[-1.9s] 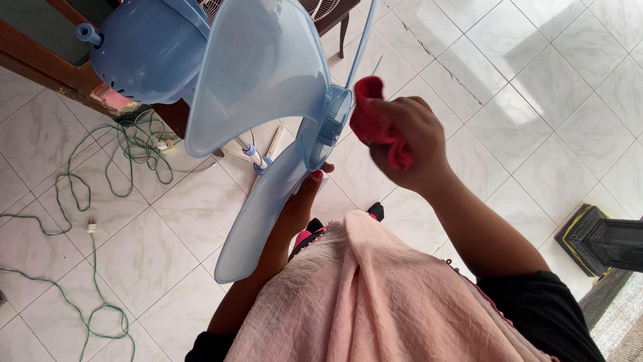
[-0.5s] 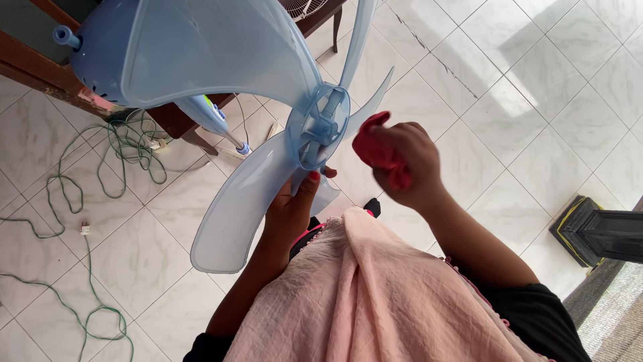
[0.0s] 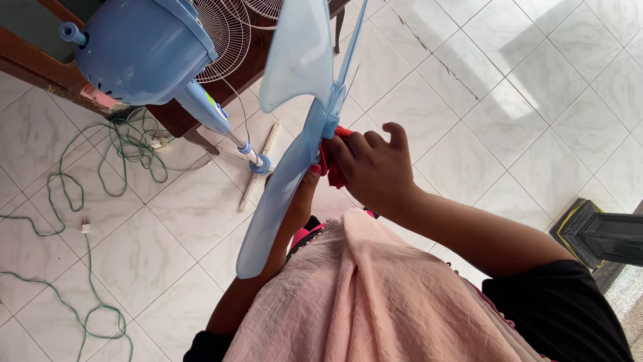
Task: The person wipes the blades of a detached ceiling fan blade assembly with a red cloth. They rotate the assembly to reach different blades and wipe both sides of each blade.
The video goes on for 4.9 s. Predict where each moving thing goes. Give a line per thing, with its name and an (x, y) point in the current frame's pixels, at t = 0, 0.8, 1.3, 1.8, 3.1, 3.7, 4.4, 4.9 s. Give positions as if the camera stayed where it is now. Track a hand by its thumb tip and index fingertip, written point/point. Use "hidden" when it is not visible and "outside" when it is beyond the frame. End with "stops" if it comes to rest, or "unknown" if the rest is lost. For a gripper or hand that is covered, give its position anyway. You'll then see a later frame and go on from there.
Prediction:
translucent blue fan blade assembly: (323, 123) (336, 132) (337, 127) (330, 126) (318, 126) (329, 127) (320, 133) (327, 132)
red cloth: (334, 159) (349, 164) (344, 164) (335, 167) (365, 163) (335, 168) (323, 176) (342, 177)
left hand: (317, 165)/(319, 153) (322, 170)/(318, 148) (323, 173)/(318, 145) (321, 173)/(315, 139) (305, 170)/(316, 162) (310, 170)/(318, 157) (301, 167)/(307, 149) (308, 171)/(312, 150)
right hand: (339, 157)/(330, 131) (354, 175)/(346, 144) (346, 176)/(341, 140) (341, 160)/(337, 140) (369, 181)/(360, 137) (340, 183)/(334, 142) (327, 181)/(324, 156) (341, 191)/(322, 151)

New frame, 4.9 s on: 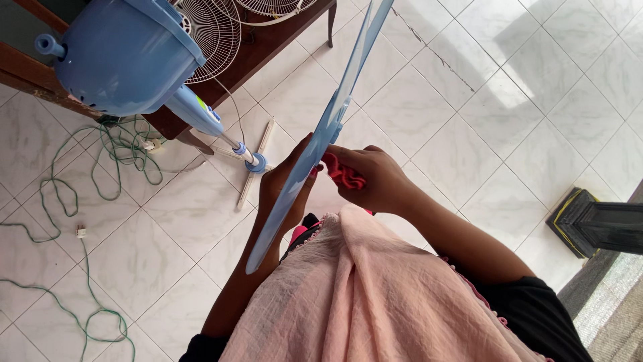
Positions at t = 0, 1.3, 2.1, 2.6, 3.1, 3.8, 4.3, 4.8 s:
translucent blue fan blade assembly: (328, 128) (330, 131) (337, 134) (323, 138) (324, 139) (349, 144) (354, 146) (332, 149)
red cloth: (343, 174) (369, 170) (333, 185) (394, 180) (460, 150) (383, 168) (393, 165) (432, 156)
left hand: (308, 167)/(312, 147) (309, 177)/(313, 148) (319, 179)/(317, 157) (301, 178)/(308, 150) (308, 184)/(314, 146) (340, 194)/(333, 163) (341, 193)/(336, 161) (325, 193)/(326, 159)
right hand: (341, 187)/(322, 148) (369, 189)/(364, 161) (335, 195)/(320, 166) (382, 198)/(390, 160) (459, 164)/(478, 125) (377, 176)/(373, 143) (385, 172)/(375, 142) (415, 179)/(411, 145)

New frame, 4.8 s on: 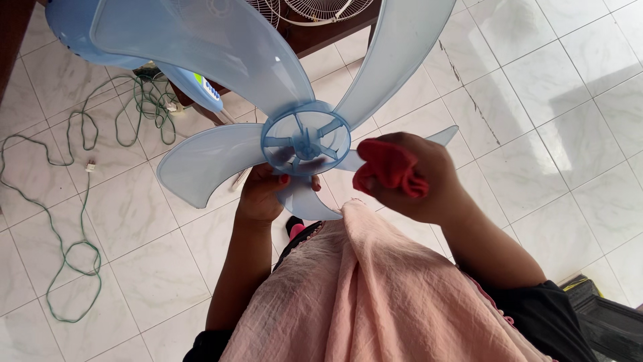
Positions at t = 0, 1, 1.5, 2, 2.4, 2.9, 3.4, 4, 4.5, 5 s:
translucent blue fan blade assembly: (305, 140) (341, 135) (343, 140) (319, 113) (327, 118) (341, 129) (347, 132) (360, 131) (352, 129) (350, 124)
red cloth: (388, 167) (354, 160) (364, 161) (421, 148) (385, 171) (336, 179) (380, 166) (381, 172) (371, 172) (377, 166)
left hand: (287, 180)/(297, 148) (315, 179)/(319, 154) (317, 182)/(319, 154) (300, 156)/(307, 125) (308, 161)/(314, 129) (316, 174)/(320, 147) (325, 169)/(331, 145) (336, 172)/(343, 151) stops
right hand: (366, 185)/(370, 151) (350, 173)/(354, 148) (353, 172)/(355, 140) (422, 144)/(419, 119) (385, 163)/(378, 139) (339, 204)/(332, 165) (392, 143)/(379, 124) (390, 166)/(379, 142) (375, 172)/(370, 147) (376, 176)/(376, 145)

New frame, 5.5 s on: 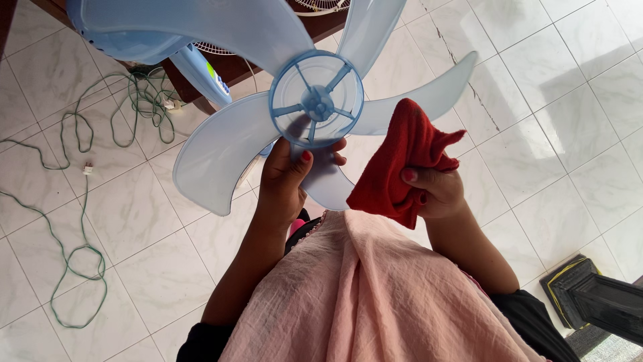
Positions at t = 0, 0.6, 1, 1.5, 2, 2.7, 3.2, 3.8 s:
translucent blue fan blade assembly: (316, 101) (322, 98) (325, 98) (324, 101) (319, 100) (304, 98) (307, 110) (301, 96)
red cloth: (404, 163) (401, 137) (385, 123) (357, 122) (369, 102) (342, 104) (342, 128) (383, 104)
left hand: (309, 152)/(312, 116) (313, 152)/(314, 115) (312, 154)/(315, 117) (312, 155)/(310, 113) (309, 152)/(316, 116) (297, 151)/(300, 110) (293, 165)/(297, 122) (286, 149)/(286, 110)
right hand: (407, 176)/(402, 134) (397, 157)/(395, 111) (389, 147)/(370, 84) (361, 141)/(348, 89) (361, 114)/(342, 82) (353, 119)/(325, 77) (352, 140)/(326, 91) (372, 132)/(367, 76)

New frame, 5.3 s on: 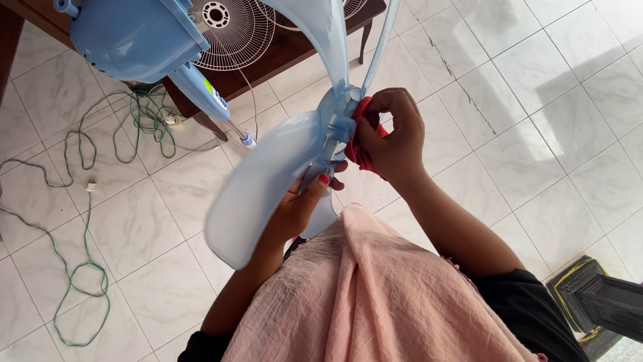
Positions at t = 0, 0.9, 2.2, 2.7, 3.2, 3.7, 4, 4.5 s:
translucent blue fan blade assembly: (340, 123) (359, 128) (345, 122) (330, 138) (316, 145) (309, 148) (310, 147) (340, 128)
red cloth: (363, 139) (388, 119) (369, 107) (379, 118) (370, 122) (372, 119) (373, 119) (366, 116)
left hand: (323, 176)/(331, 151) (345, 185)/(341, 147) (263, 144)/(238, 107) (323, 95)/(324, 116) (293, 100)/(306, 115) (284, 101)/(295, 121) (285, 104)/(298, 121) (239, 196)/(251, 208)
right hand: (358, 120)/(372, 112) (375, 101)/(391, 109) (369, 100)/(378, 99) (343, 123)/(355, 127) (333, 125)/(346, 131) (324, 127)/(336, 132) (326, 128)/(337, 132) (370, 111)/(375, 103)

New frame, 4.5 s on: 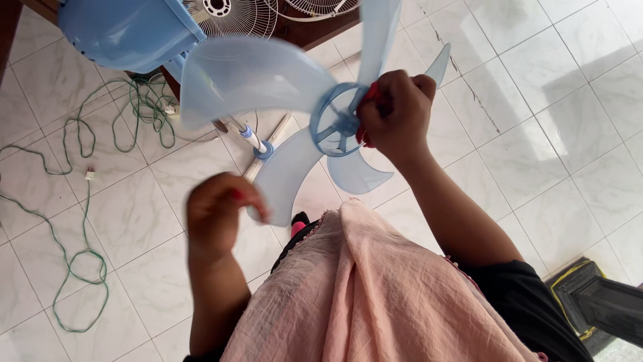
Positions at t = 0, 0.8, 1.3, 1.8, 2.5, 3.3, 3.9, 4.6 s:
translucent blue fan blade assembly: (342, 121) (329, 111) (330, 107) (331, 111) (328, 113) (300, 119) (312, 124) (310, 113)
red cloth: (369, 109) (371, 127) (370, 130) (356, 128) (345, 127) (322, 162) (342, 169) (416, 101)
left hand: (238, 190)/(250, 202) (314, 156)/(322, 129) (313, 154)/(314, 114) (318, 158)/(324, 132) (313, 165)/(318, 146) (286, 176)/(289, 146) (288, 176)/(296, 143) (294, 166)/(301, 133)
right hand: (373, 103)/(378, 95) (371, 96)/(365, 94) (365, 95)/(368, 92) (367, 110)/(364, 98) (365, 139)/(351, 95) (323, 181)/(325, 88) (353, 175)/(336, 116) (407, 108)/(426, 58)

